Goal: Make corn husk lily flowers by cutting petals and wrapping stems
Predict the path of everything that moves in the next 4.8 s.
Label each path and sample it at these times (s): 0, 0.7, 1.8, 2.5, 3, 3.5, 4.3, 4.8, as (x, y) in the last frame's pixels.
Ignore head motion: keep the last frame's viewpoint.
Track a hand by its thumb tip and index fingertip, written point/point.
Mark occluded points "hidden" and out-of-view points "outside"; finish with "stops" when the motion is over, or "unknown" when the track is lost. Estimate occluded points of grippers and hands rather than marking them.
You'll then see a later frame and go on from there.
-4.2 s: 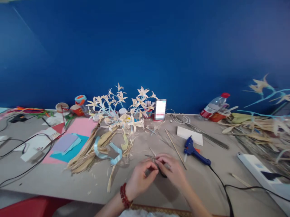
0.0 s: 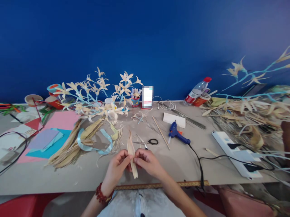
wide corn husk piece: (132, 156) (129, 153) (133, 149) (131, 150) (108, 147) (103, 132) stops
narrow corn husk strip: hidden hidden hidden hidden (173, 148) (163, 146) (148, 150) (147, 147)
left hand: (132, 155)/(132, 161) (130, 155)/(130, 156) (132, 158)/(131, 162) (132, 159)/(132, 162) (108, 150)/(108, 151) (107, 141)/(107, 137) (143, 156)/(144, 158) (142, 153)/(141, 158)
right hand: (134, 159)/(137, 161) (132, 157)/(134, 159) (136, 159)/(137, 161) (137, 160)/(137, 161) (169, 149)/(170, 151) (163, 146)/(164, 151) (147, 150)/(147, 153) (146, 151)/(147, 154)

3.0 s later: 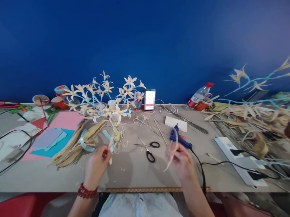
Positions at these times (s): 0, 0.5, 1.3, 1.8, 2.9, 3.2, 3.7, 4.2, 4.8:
wide corn husk piece: (110, 148) (107, 132) stops
narrow corn husk strip: (174, 151) (164, 149) (150, 152) (149, 149) (147, 158) (147, 154) (154, 154) (156, 157) (153, 153)
left hand: (110, 151)/(110, 153) (109, 142)/(109, 138) (145, 158)/(145, 160) (144, 155)/(143, 160) (143, 151)/(141, 155) (147, 156)/(146, 158) (146, 156)/(146, 160) (144, 156)/(145, 158) (139, 155)/(141, 157)
right hand: (170, 152)/(172, 154) (164, 149)/(165, 154) (148, 153)/(149, 155) (148, 153)/(148, 157) (148, 156)/(150, 162) (150, 154)/(150, 158) (149, 157)/(150, 159) (150, 157)/(149, 161) (149, 155)/(148, 158)

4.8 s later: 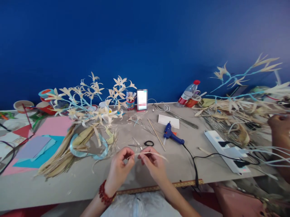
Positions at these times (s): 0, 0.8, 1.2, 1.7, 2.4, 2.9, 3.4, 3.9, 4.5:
narrow corn husk strip: (146, 153) (147, 155) (145, 153) (145, 153) (146, 154) (149, 159) (151, 165) stops
left hand: (133, 156)/(134, 158) (136, 156)/(137, 160) (136, 155)/(135, 160) (136, 157)/(137, 161) (137, 155)/(136, 160) (137, 158)/(138, 162) (132, 158)/(132, 160) (135, 159)/(136, 163) (136, 158)/(136, 164)
right hand: (142, 155)/(141, 158) (139, 159)/(139, 161) (140, 159)/(140, 160) (140, 158)/(140, 161) (141, 157)/(139, 162) (142, 158)/(140, 164) (143, 160)/(141, 167) stops

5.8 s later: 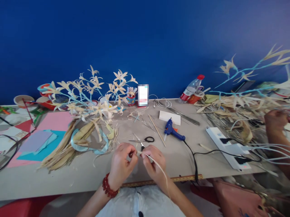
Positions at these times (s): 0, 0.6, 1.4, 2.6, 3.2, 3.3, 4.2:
narrow corn husk strip: (153, 160) (151, 151) (155, 151) (145, 144) (142, 148) (142, 149) (141, 154)
wooden stick: (157, 131) (157, 131) (156, 128) (134, 143) (138, 146) stops
right hand: (144, 155)/(142, 159) (143, 152)/(142, 155) (160, 133)/(159, 132) (140, 147)/(142, 158) (142, 151)/(144, 161) (144, 152)/(145, 162) (144, 152)/(145, 164)

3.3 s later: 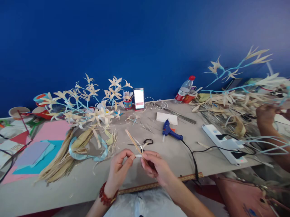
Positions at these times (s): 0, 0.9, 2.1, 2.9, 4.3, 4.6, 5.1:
narrow corn husk strip: (141, 152) (140, 157) (139, 158) (138, 158) (143, 154) (144, 154) (138, 158)
wooden stick: (138, 149) (137, 150) (136, 149) (134, 152) (132, 154) (131, 153) (134, 154)
left hand: (133, 155)/(133, 161) (133, 157)/(134, 164) (133, 157)/(134, 164) (132, 159)/(134, 164) (133, 161)/(135, 163) (133, 161)/(137, 163) (134, 162)/(137, 170)
right hand: (143, 154)/(145, 165) (142, 155)/(145, 166) (141, 155)/(144, 167) (139, 157)/(143, 168) (137, 161)/(138, 168) (137, 161)/(136, 166) (139, 159)/(143, 170)

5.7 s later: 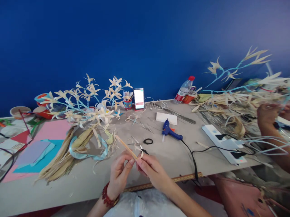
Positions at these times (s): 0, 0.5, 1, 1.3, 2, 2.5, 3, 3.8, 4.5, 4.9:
narrow corn husk strip: (142, 154) (140, 160) (139, 157) (139, 162) (143, 151) (149, 155) (145, 157) (138, 152) (147, 148) (143, 150)
wooden stick: (132, 154) (140, 154) (136, 154) (138, 155) (133, 154) (147, 149) (146, 150) (148, 146) (151, 146) (146, 147)
left hand: (132, 159)/(135, 165) (131, 160)/(132, 165) (134, 161)/(135, 163) (131, 161)/(133, 164) (134, 159)/(133, 162) (136, 161)/(137, 162) (138, 161)/(138, 162) (139, 159)/(137, 161) (133, 155)/(133, 155) (138, 157)/(139, 158)
right hand: (138, 159)/(140, 171) (144, 157)/(147, 169) (140, 159)/(143, 172) (143, 160)/(146, 171) (138, 159)/(138, 170) (141, 160)/(143, 161) (140, 164)/(144, 164) (141, 161)/(144, 161) (144, 156)/(147, 157) (142, 156)/(144, 159)

